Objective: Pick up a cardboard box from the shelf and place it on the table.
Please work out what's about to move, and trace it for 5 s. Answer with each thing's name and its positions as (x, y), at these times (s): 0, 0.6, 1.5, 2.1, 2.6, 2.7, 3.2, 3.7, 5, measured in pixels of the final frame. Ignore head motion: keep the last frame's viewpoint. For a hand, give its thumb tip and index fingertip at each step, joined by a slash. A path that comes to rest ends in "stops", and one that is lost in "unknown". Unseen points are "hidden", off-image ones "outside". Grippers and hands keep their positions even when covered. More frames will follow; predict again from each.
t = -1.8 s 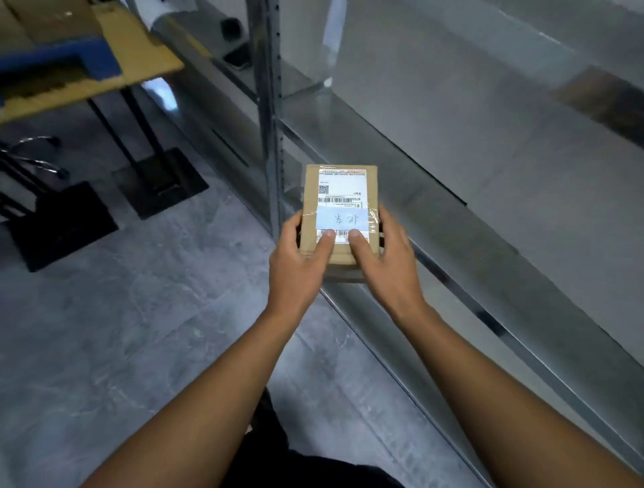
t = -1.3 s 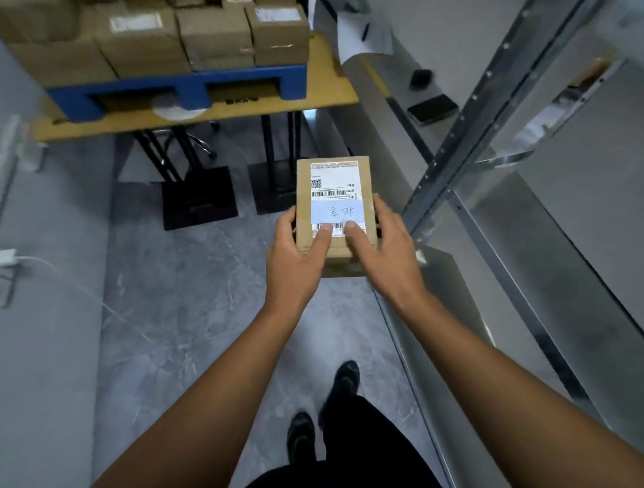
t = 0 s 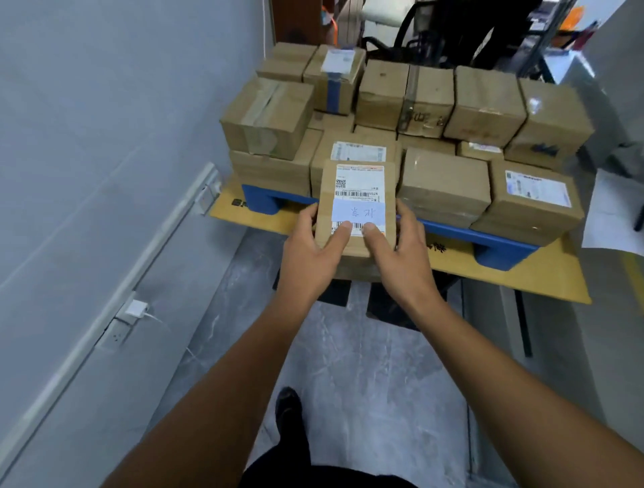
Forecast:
cardboard box with white label and blue note: (357, 209) (345, 148) (340, 135) hidden hidden hidden hidden hidden hidden
left hand: (348, 222)/(328, 205) (309, 117)/(296, 108) (325, 101)/(317, 91) (508, 369)/(526, 341) unknown
right hand: (368, 223)/(391, 195) (343, 128)/(362, 116) (363, 115)/(388, 113) (547, 457)/outside unknown

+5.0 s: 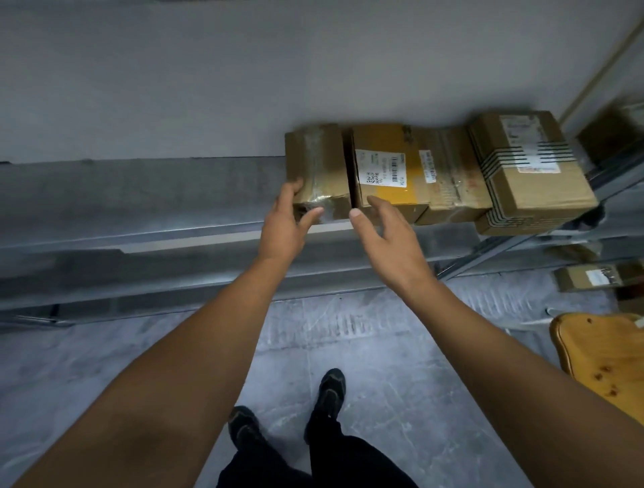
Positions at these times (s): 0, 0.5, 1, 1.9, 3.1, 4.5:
small cardboard box with clear tape: (318, 171) (268, 195) outside outside hidden hidden
left hand: (321, 209)/(300, 184) (283, 245)/(258, 219) outside outside unknown
right hand: (354, 208)/(368, 193) (269, 206)/(296, 193) outside/(2, 227) outside unknown

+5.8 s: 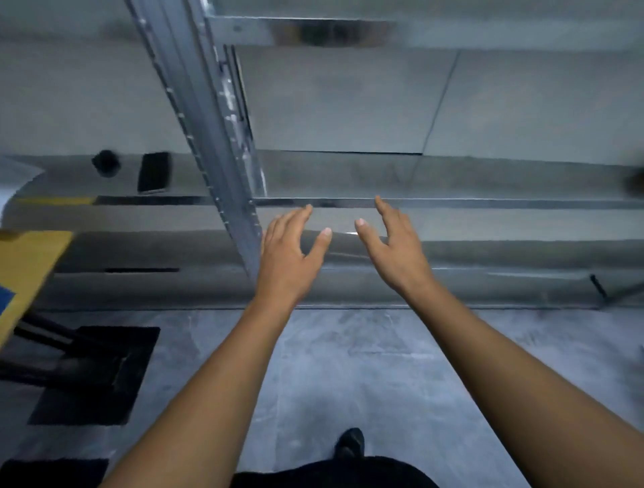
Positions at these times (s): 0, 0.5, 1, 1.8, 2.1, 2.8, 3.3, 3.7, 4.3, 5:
yellow and brown box with white label: hidden outside outside outside outside outside outside outside (495, 242) (264, 272)
left hand: (325, 230)/(308, 207) (562, 247)/(543, 223) outside outside outside outside outside outside (540, 257)/(499, 261) (295, 277)/(248, 301)
right hand: (359, 221)/(377, 198) (608, 256)/(629, 245) outside outside outside outside outside outside (546, 239)/(516, 215) (300, 256)/(274, 233)

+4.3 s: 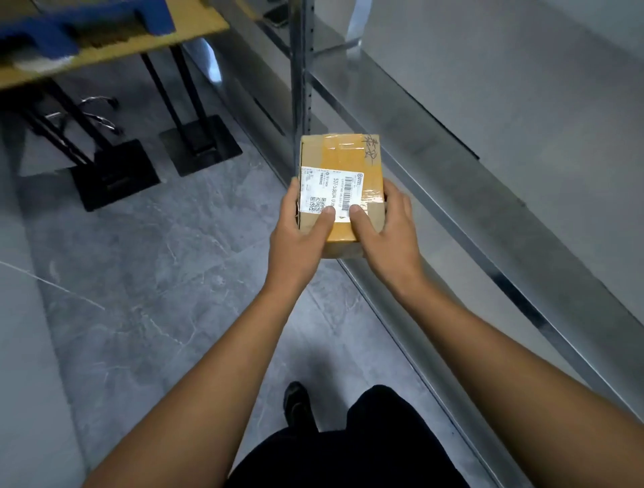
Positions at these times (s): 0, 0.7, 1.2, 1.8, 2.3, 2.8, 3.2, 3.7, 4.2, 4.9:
yellow and brown box with white label: (341, 189) (209, 65) (115, 15) outside outside outside outside outside hidden hidden
left hand: (328, 207)/(300, 177) (199, 63)/(167, 51) (99, 10)/(66, 2) outside outside outside outside outside (244, 37)/(268, 38) (457, 362)/(493, 354)
right hand: (354, 205)/(371, 179) (216, 57)/(226, 37) (115, 3)/outside outside outside outside outside outside (264, 64)/(302, 75) (445, 418)/(490, 479)

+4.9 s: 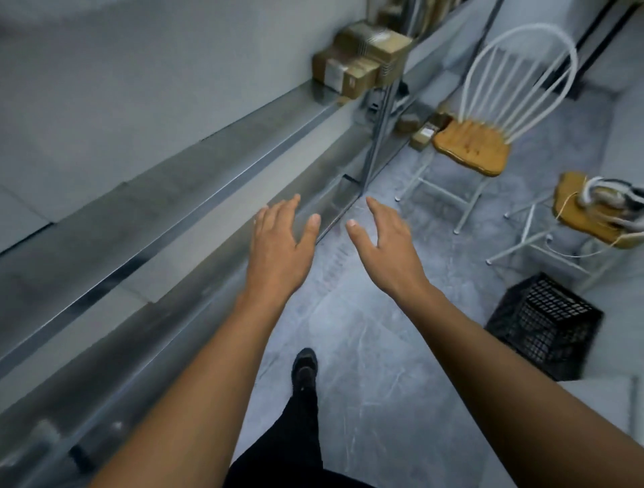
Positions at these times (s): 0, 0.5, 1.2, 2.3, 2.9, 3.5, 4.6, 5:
taped cardboard box with red print: (344, 72) (344, 72) (344, 72) (340, 69) (326, 85) (210, 168) hidden hidden
left hand: (311, 215)/(294, 196) (366, 109)/(352, 100) (387, 61)/(370, 61) (344, 75)/(329, 67) (341, 83)/(317, 81) (242, 166)/(200, 172) unknown
right hand: (352, 219)/(370, 195) (398, 115)/(414, 106) (417, 52)/(418, 54) (361, 53)/(360, 44) (346, 69)/(335, 60) (238, 152)/(206, 127) unknown

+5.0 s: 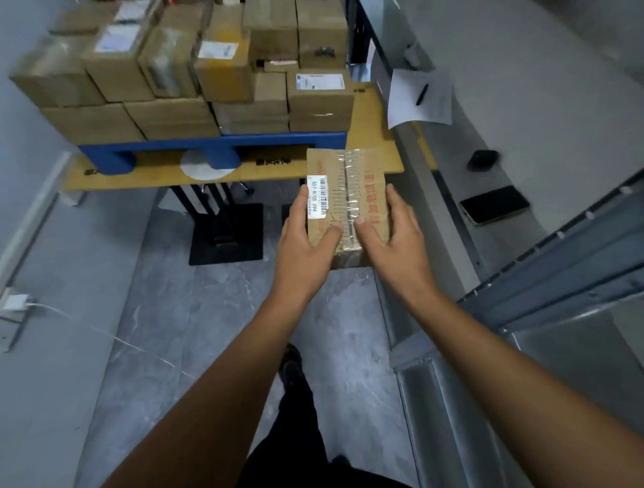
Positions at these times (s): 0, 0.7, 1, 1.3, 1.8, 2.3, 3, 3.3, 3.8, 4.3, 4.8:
taped cardboard box with red print: (347, 203) (291, 79) (284, 57) (277, 67) (281, 68) (281, 68) hidden hidden hidden hidden hidden
left hand: (338, 223)/(309, 183) (269, 72)/(254, 56) (261, 48)/(246, 36) (264, 55)/(248, 50) (268, 52)/(258, 40) (330, 138)/(340, 122) outside unknown
right hand: (360, 216)/(387, 183) (299, 77)/(316, 56) (293, 55)/(307, 40) (284, 57)/(297, 44) (291, 56)/(313, 50) (362, 150)/(396, 152) outside unknown

